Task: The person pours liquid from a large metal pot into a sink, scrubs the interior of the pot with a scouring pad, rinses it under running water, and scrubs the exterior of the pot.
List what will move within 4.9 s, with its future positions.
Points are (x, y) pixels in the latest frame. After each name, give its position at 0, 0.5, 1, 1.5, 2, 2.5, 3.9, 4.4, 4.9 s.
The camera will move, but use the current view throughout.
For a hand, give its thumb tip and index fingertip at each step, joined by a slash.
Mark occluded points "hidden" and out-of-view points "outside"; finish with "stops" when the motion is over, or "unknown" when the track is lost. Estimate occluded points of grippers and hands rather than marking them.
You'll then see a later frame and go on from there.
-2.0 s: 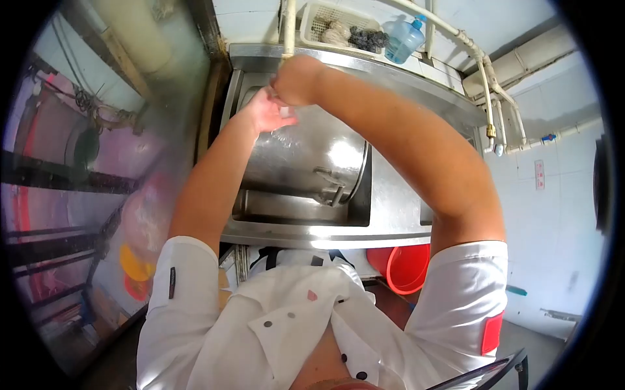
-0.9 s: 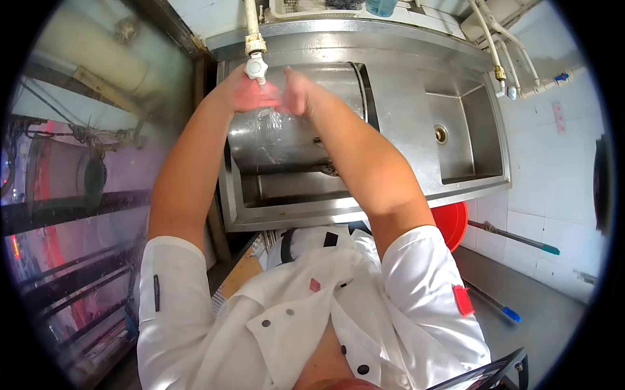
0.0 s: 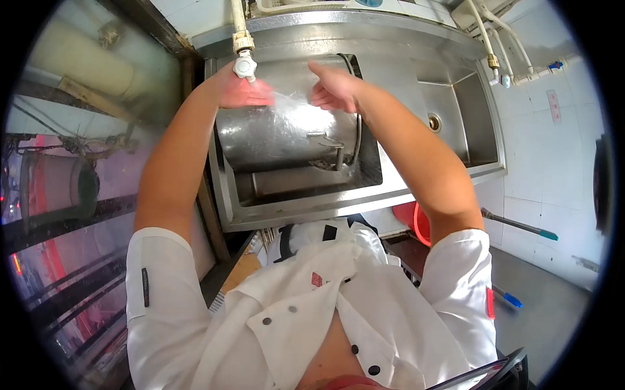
left hand: (251, 57)/(268, 81) (250, 55)/(262, 71) (259, 62)/(266, 57) (232, 69)/(249, 64) (284, 85)/(286, 82) outside outside stops
right hand: (310, 65)/(313, 94) (362, 124)/(357, 130) (234, 59)/(252, 54) (236, 76)/(246, 76) (337, 12)/(348, 11) outside stops

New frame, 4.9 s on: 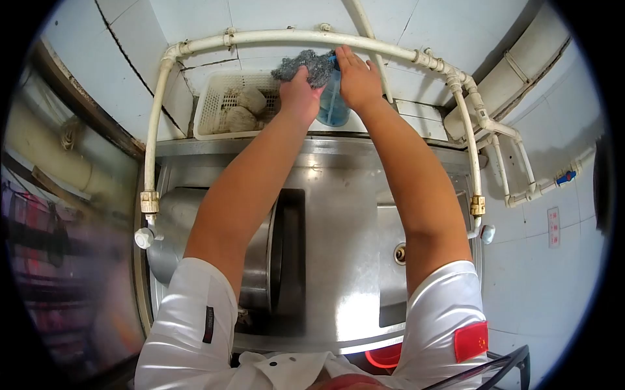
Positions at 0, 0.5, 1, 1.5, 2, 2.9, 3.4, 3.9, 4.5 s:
large stainless steel pot: (246, 255) (246, 255) (226, 245) (228, 247) (225, 246) (225, 248) (222, 246) stops
steel wool scouring pad: (305, 68) (251, 119) (206, 262) (186, 250) (171, 253) (219, 270) (233, 267) (241, 259) (215, 253)
left hand: (304, 67)/(300, 59) (232, 130)/(243, 120) (203, 284)/(207, 268) (204, 273)/(197, 248) (194, 272)/(187, 251) (222, 292)/(219, 271) (237, 287)/(237, 267) (243, 270)/(245, 249) (217, 268)/(215, 247)
right hand: (348, 73)/(340, 48) (351, 130)/(362, 107) (264, 275)/(268, 267) (264, 284)/(268, 287) (264, 286)/(268, 288) (263, 289)/(268, 292) stops

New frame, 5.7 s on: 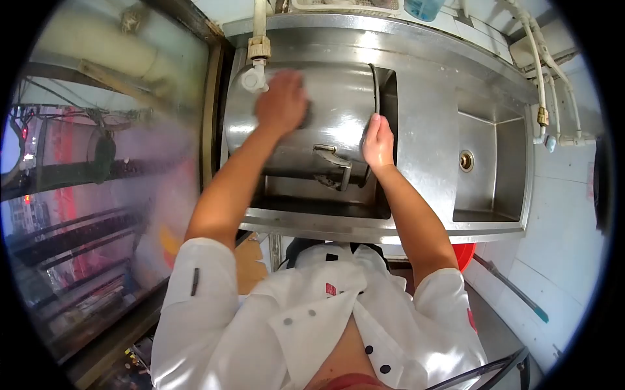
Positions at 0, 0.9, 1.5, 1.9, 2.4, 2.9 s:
steel wool scouring pad: (296, 107) (265, 103) (263, 130) (276, 128) (237, 129) (245, 95)
left hand: (299, 98)/(292, 80) (275, 114)/(262, 94) (272, 149)/(263, 124) (286, 152)/(284, 124) (254, 138)/(245, 119) (264, 106)/(261, 93)
right hand: (376, 117)/(372, 128) (371, 77)/(366, 90) (372, 67)/(368, 83) (369, 64)/(368, 78) (367, 61)/(368, 77) (368, 58)/(369, 74)

